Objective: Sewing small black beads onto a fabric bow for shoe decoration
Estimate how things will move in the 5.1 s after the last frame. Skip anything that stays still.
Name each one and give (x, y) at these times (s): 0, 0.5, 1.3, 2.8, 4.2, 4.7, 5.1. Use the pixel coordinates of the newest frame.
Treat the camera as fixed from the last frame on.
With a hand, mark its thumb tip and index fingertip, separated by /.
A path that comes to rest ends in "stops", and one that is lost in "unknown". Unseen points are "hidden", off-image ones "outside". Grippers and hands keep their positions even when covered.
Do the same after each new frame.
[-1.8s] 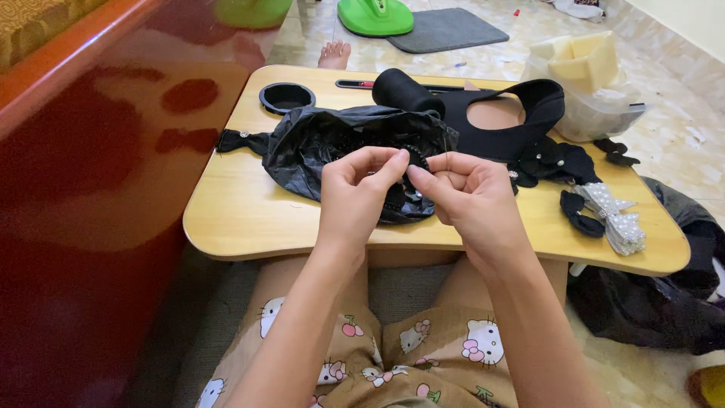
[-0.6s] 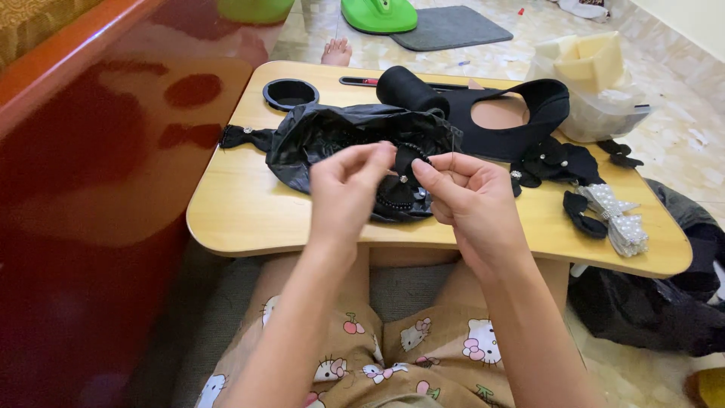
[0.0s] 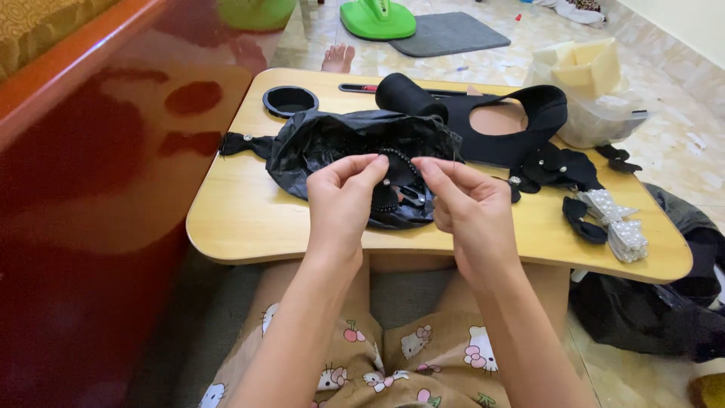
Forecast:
black bow with beaded edge: (387, 182) (390, 186) (388, 181) (413, 201) (416, 202) (415, 201) (408, 199)
sewing needle: (454, 154) (455, 162) (451, 173) (429, 182) hidden hidden hidden
left hand: (390, 161)/(388, 157) (391, 162)/(389, 157) (387, 160)/(386, 153) (417, 189)/(428, 192) (424, 195)/(429, 192) (423, 193)/(427, 192) (418, 193)/(419, 184)
right hand: (427, 167)/(417, 161) (418, 174)/(416, 176) (421, 187)/(412, 180) (429, 176)/(431, 176) (429, 182)/(431, 179) (429, 183)/(430, 175) (430, 185)/(426, 163)

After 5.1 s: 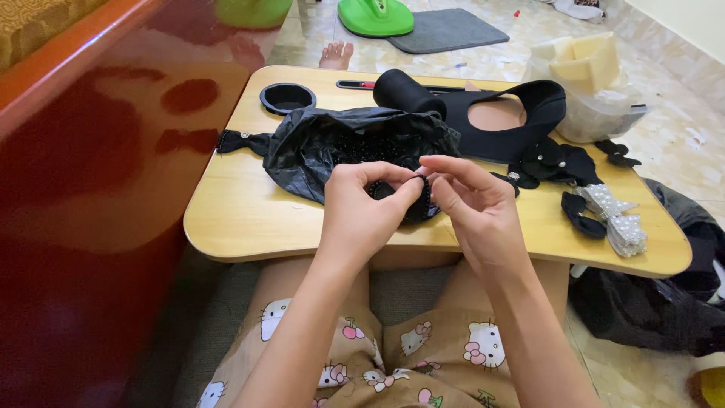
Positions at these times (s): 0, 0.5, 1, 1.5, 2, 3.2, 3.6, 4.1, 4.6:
black bow with beaded edge: (406, 195) (327, 173) (233, 175) (230, 201) stops
sewing needle: hidden hidden (524, 145) (424, 168) (434, 174) hidden (469, 171) (379, 117) (373, 122)
black thread snips: (393, 189) (393, 189) (393, 189) (393, 189) (396, 191) (495, 154) (490, 194) stops
black plastic bag of beads: (356, 155) (356, 155) (356, 155) (356, 155) (356, 155) (356, 155) (356, 155) (360, 131) (352, 141)
left hand: (416, 189)/(417, 181) (343, 166)/(351, 163) (241, 167)/(243, 157) (289, 166)/(302, 137) (383, 195)/(387, 177) (477, 155)/(490, 145) (454, 139)/(468, 125) (327, 118)/(348, 104) (331, 96)/(344, 94)
right hand: (428, 181)/(424, 159) (485, 154)/(476, 148) (526, 147)/(505, 149) (428, 173)/(416, 177) (438, 179)/(428, 183) (488, 176)/(480, 187) (475, 176)/(467, 180) (386, 122)/(385, 132) (379, 130)/(375, 138)

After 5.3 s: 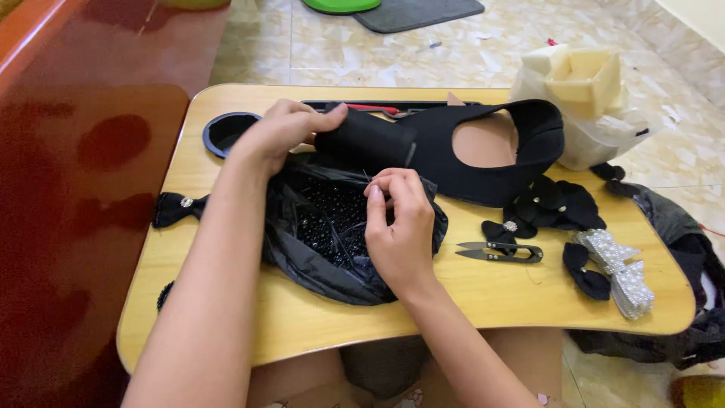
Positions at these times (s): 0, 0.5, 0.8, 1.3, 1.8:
sewing needle: (368, 177) (368, 185) (361, 180) (355, 184) (353, 185)
black thread spool: (365, 138) (240, 91) (232, 88) (215, 88) (207, 90)
left hand: (348, 112)/(327, 130) (227, 81)/(195, 105) (229, 92)/(192, 113) (216, 111)/(174, 126) (218, 107)/(197, 129)
right hand: (375, 188)/(367, 199) (374, 197)/(372, 200) (368, 193)/(365, 196) (362, 197)/(360, 202) (361, 199)/(359, 203)

